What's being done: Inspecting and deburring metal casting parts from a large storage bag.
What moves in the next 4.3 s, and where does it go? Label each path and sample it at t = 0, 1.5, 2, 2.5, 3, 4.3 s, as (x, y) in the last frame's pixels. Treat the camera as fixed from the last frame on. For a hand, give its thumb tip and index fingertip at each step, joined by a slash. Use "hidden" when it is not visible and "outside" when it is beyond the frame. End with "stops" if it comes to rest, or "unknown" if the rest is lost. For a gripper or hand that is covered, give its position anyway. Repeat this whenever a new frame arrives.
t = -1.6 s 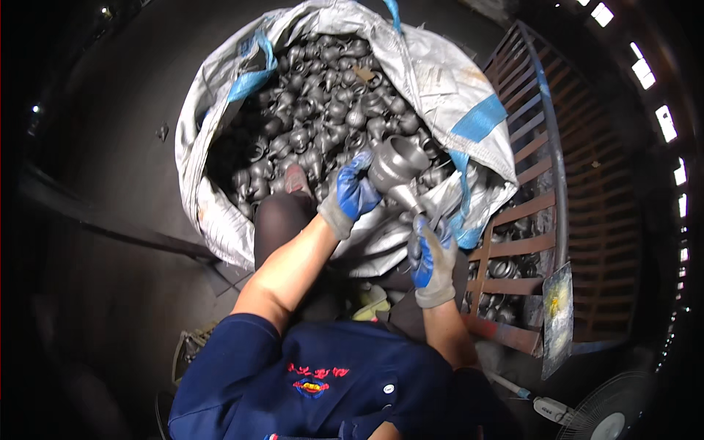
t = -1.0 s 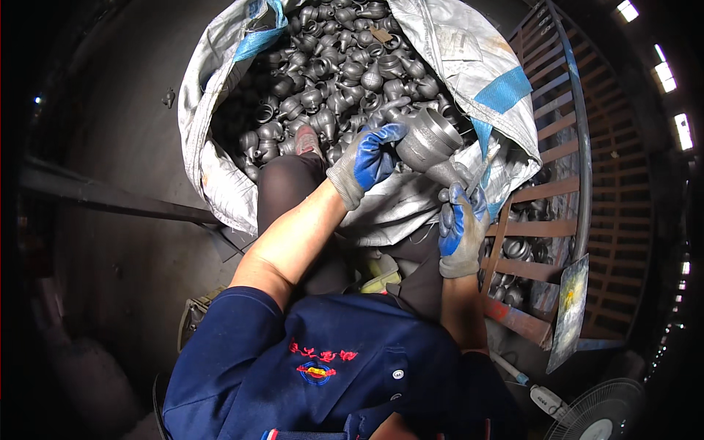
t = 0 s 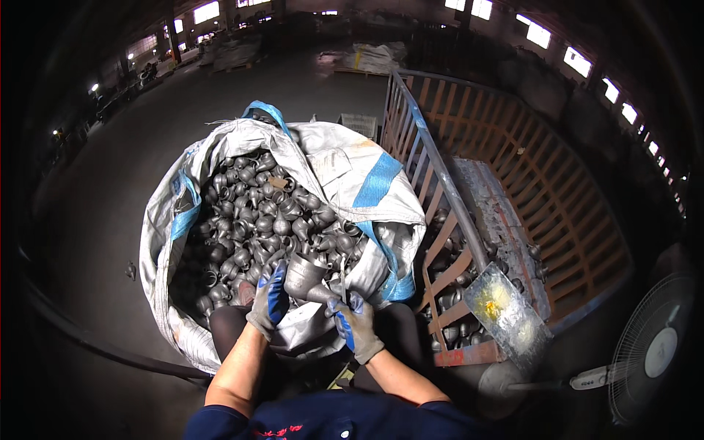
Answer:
grey metal casting: (305, 278) (320, 266) (321, 276) (318, 277) (337, 274) (286, 271)
thin metal scraper tool: (343, 282) (368, 268) (370, 279) (366, 275) (374, 275) (317, 273)
right hand: (332, 302)/(333, 298) (358, 289)/(359, 286) (365, 290)/(352, 290) (359, 285)/(358, 285) (371, 280)/(357, 295) (335, 296)/(328, 275)

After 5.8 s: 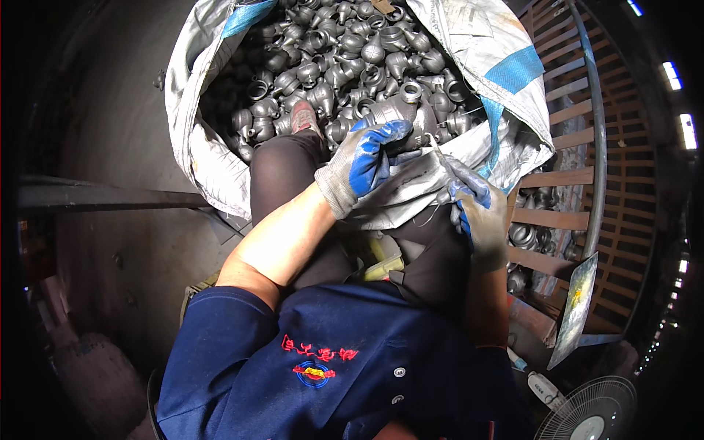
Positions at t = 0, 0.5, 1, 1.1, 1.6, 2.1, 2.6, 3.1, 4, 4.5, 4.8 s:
grey metal casting: (405, 119) (410, 126) (413, 140) (413, 140) (412, 142) (413, 138) (413, 141) (414, 139) (415, 141) (423, 140) (421, 142)
thin metal scraper tool: (440, 156) (445, 138) (440, 158) (445, 152) (445, 153) (446, 146) (449, 156) (447, 148) (458, 114) (469, 123) (464, 117)
left hand: (406, 144)/(415, 126) (417, 156)/(428, 135) (412, 146)/(422, 136) (425, 166)/(426, 154) (412, 140)/(423, 131) (428, 172)/(429, 155) (427, 168)/(425, 160) (424, 178)/(429, 161) (420, 174)/(422, 139) (423, 183)/(427, 150) (424, 172)/(427, 142)
right hand: (455, 189)/(448, 169) (466, 169)/(462, 145) (461, 187)/(458, 165) (467, 186)/(462, 162) (466, 186)/(463, 164) (471, 176)/(466, 156) (467, 184)/(466, 164) (470, 178)/(464, 156) (423, 147)/(451, 124) (454, 145)/(455, 129) (432, 148)/(446, 128)

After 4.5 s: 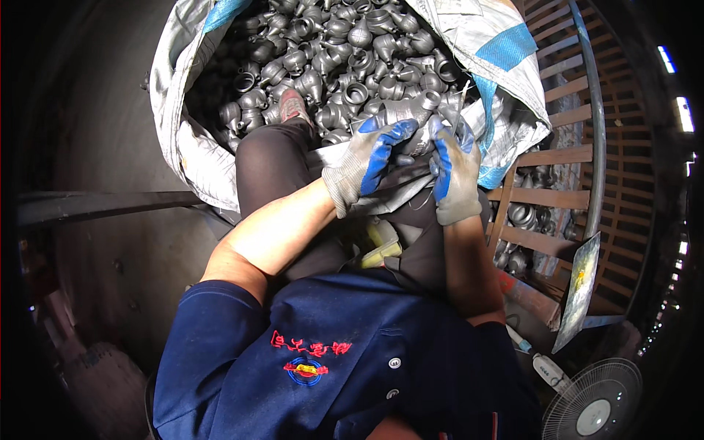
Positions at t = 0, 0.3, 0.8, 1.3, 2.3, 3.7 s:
thin metal scraper tool: (461, 101) (456, 96) (461, 99) (460, 104) (485, 145) (478, 163)
left hand: (415, 165)/(418, 130) (416, 154)/(418, 122) (408, 158)/(427, 130) (411, 156)/(420, 123) (417, 140)/(427, 123) (407, 148)/(418, 135)
right hand: (447, 124)/(447, 108) (424, 128)/(437, 108) (439, 122)/(444, 108) (424, 145)/(443, 106) (485, 155)/(466, 141) (478, 178)/(471, 160)

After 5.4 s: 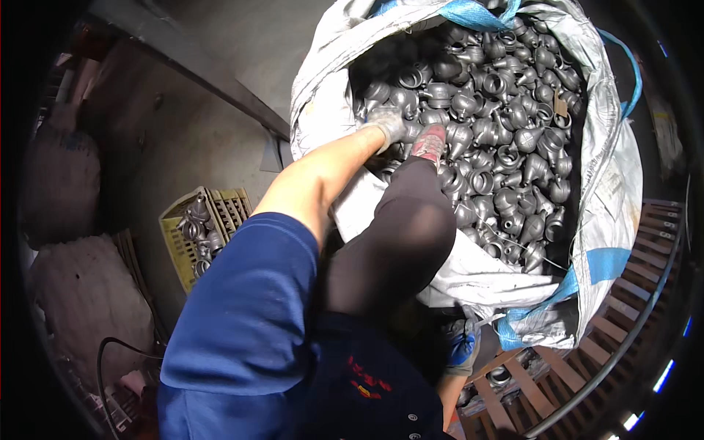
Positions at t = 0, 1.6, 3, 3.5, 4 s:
grey metal casting: hidden (534, 231) (522, 296) (524, 303) (511, 303)
thin metal scraper tool: hidden (542, 315) (519, 352) (519, 348) (524, 342)
left hand: (408, 122)/(396, 116) (521, 199)/(530, 187) (522, 270)/(545, 242) (529, 283)/(545, 267) (520, 274)/(530, 264)
right hand: (472, 325)/(464, 310) (530, 314)/(524, 298) (491, 339)/(515, 329) (508, 340)/(512, 328) (518, 342)/(516, 327)

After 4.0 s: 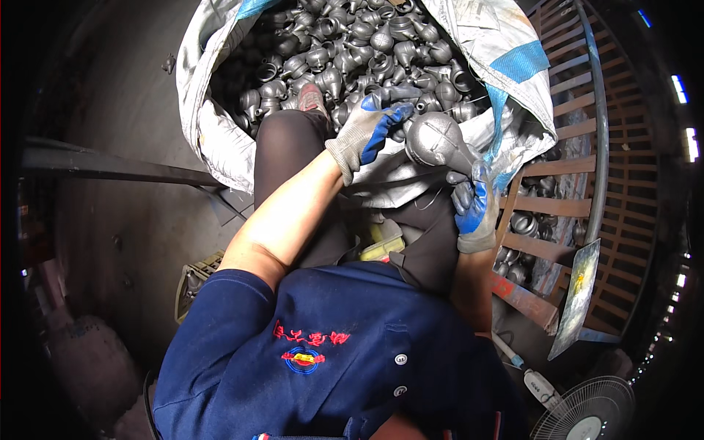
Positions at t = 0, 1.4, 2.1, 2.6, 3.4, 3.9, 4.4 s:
grey metal casting: (436, 140) (439, 141) (432, 137) (441, 141) (436, 136) (430, 147) (634, 165)
thin metal scraper tool: (488, 163) (485, 169) (492, 174) (483, 175) (487, 164) (461, 133) (449, 188)
left hand: (411, 109)/(418, 99) (415, 110)/(418, 121) (398, 133)/(411, 97) (406, 111)/(412, 113) (408, 106)/(422, 111) (419, 111)/(446, 135) (637, 158)/(630, 155)
right hand: (481, 166)/(470, 158) (477, 168)/(460, 163) (473, 171)/(472, 161) (474, 173)/(461, 165) (485, 166)/(454, 165) (428, 180)/(447, 169) (441, 201)/(438, 193)

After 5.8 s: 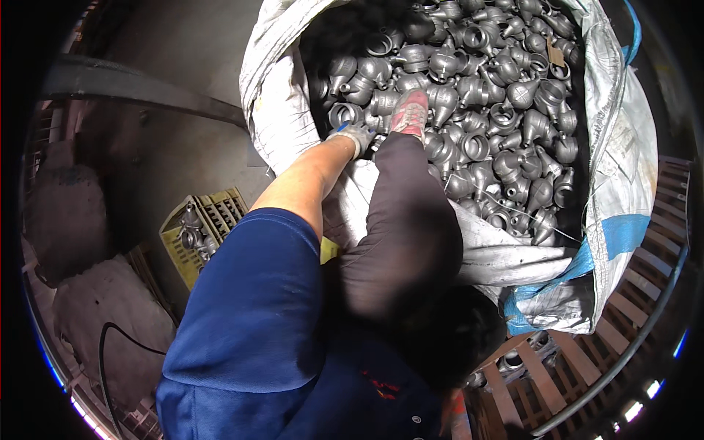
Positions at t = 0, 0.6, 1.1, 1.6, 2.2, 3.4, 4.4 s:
grey metal casting: (345, 117) (343, 114) (519, 136) (534, 279) (521, 283) (531, 294) (523, 301)
thin metal scraper tool: hidden hidden (513, 321) (549, 357) (517, 357) (530, 335) (530, 334)
left hand: (366, 143)/(371, 135) (368, 130)/(370, 124) (489, 88)/(486, 71) (535, 236)/(559, 235) (534, 250)/(554, 255) (538, 276)/(561, 255) (537, 300)/(562, 276)
right hand: (475, 319)/(486, 306) (471, 325)/(474, 311) (487, 319)/(502, 300) (506, 348)/(536, 327) (483, 341)/(523, 329) (520, 335)/(516, 320) (521, 332)/(516, 318)

